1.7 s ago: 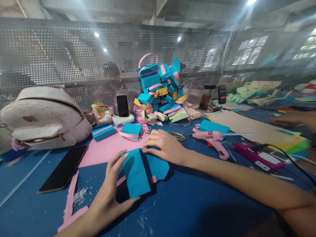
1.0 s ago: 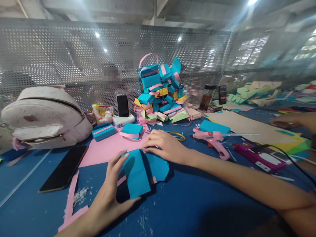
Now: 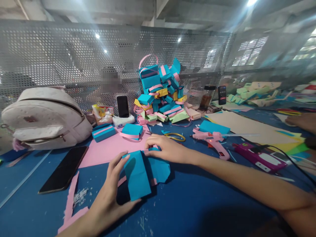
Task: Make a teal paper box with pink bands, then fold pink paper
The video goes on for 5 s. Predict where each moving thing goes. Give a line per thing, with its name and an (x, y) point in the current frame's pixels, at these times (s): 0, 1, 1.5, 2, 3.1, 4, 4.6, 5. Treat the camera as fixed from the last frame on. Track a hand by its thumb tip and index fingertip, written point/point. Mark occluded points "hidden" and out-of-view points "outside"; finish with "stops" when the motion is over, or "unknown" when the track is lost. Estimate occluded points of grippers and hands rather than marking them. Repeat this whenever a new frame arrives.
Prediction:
teal paper box with pink band: (141, 173) (141, 172) (141, 170) (141, 172) (131, 163) (130, 164) (133, 165) (150, 142)
left hand: (137, 192)/(127, 157) (137, 190)/(128, 156) (137, 190)/(129, 156) (137, 192)/(129, 157) (132, 180)/(119, 151) (135, 182)/(126, 162) (135, 183)/(127, 164) (134, 183)/(135, 160)
right hand: (143, 155)/(148, 154) (142, 153)/(147, 153) (143, 152)/(148, 154) (144, 153)/(149, 155) (145, 163)/(133, 162) (143, 151)/(139, 136) (141, 159)/(135, 146) (145, 147)/(141, 137)

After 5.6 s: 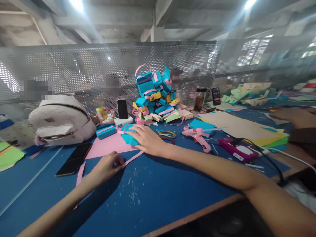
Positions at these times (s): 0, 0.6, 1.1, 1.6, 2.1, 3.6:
teal paper box with pink band: (131, 137) (132, 144) stops
pink paper strip: (131, 159) (122, 171) (130, 164) (134, 165) (126, 166) (135, 162)
left hand: (125, 165)/(122, 163) (126, 163)/(125, 158) (125, 162)/(120, 167) (131, 162)/(122, 179) (121, 166)/(126, 177) (125, 175)/(136, 175)
right hand: (136, 146)/(127, 135) (133, 163)/(133, 159) (139, 161)/(140, 162) (143, 154)/(154, 154) (138, 153)/(137, 159) (143, 170)/(135, 165)

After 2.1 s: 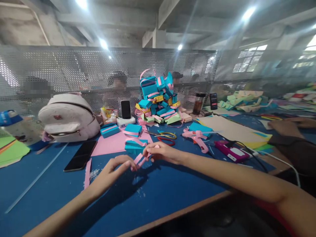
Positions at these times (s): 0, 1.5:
pink paper strip: (140, 160) (144, 169)
left hand: (132, 161)/(136, 171) (132, 170)/(142, 171)
right hand: (147, 150)/(144, 156) (148, 167)/(140, 162)

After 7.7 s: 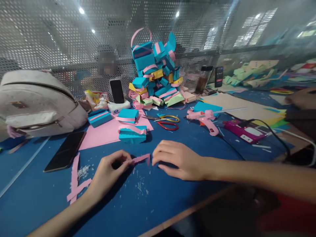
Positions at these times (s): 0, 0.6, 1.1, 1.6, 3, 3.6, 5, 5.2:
pink paper strip: (141, 159) (146, 155) (140, 150) (139, 153) (137, 153) stops
pink hot glue gun: (204, 118) (204, 118) (176, 136) (175, 145) (168, 148) stops
left hand: (133, 159)/(131, 164) (140, 155)/(139, 159) (135, 150)/(133, 158) (134, 150)/(132, 160) (132, 150)/(131, 160) stops
right hand: (160, 164)/(154, 165) (203, 128)/(209, 130) (174, 144)/(172, 149) (173, 154)/(168, 149) (168, 153)/(169, 157) (168, 152)/(169, 156) stops

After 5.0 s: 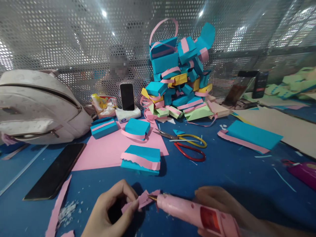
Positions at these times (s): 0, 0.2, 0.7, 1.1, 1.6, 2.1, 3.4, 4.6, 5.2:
pink paper strip: (144, 199) (144, 200) (143, 201) (143, 200) (144, 199) (143, 200) (144, 203) (153, 210) (150, 221)
pink hot glue gun: (199, 214) (199, 214) (198, 213) (196, 209) (200, 206) (201, 212) (203, 179) (271, 167) (271, 167)
left hand: (137, 196)/(134, 211) (137, 196)/(134, 210) (136, 197)/(133, 210) (136, 195)/(134, 208) (136, 198)/(132, 212) (136, 196)/(133, 211) (136, 199)/(132, 211) (143, 210)/(137, 218) (144, 221)/(137, 226)
right hand: (201, 223)/(197, 221) (202, 223)/(198, 223) (200, 220)/(198, 224) (204, 218)/(194, 208) (207, 216)/(195, 203) (208, 219)/(198, 210) (198, 193)/(186, 187) outside outside/(168, 233)

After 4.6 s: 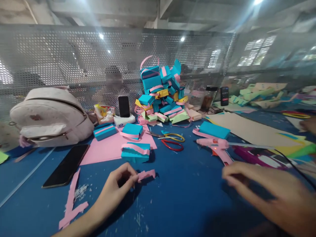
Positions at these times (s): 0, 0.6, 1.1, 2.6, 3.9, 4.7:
pink paper strip: (145, 175) (143, 179) (146, 182) (150, 183) (151, 181) (157, 184)
left hand: (138, 174)/(135, 182) (139, 176)/(135, 184) (135, 174)/(135, 183) (146, 179)/(145, 187) (146, 181)/(146, 188) (144, 196)/(153, 197)
right hand: (217, 181)/(211, 178) (154, 190)/(154, 185) (159, 185)/(154, 180) (160, 185)/(160, 174) (158, 191)/(156, 178) (162, 177)/(160, 178)

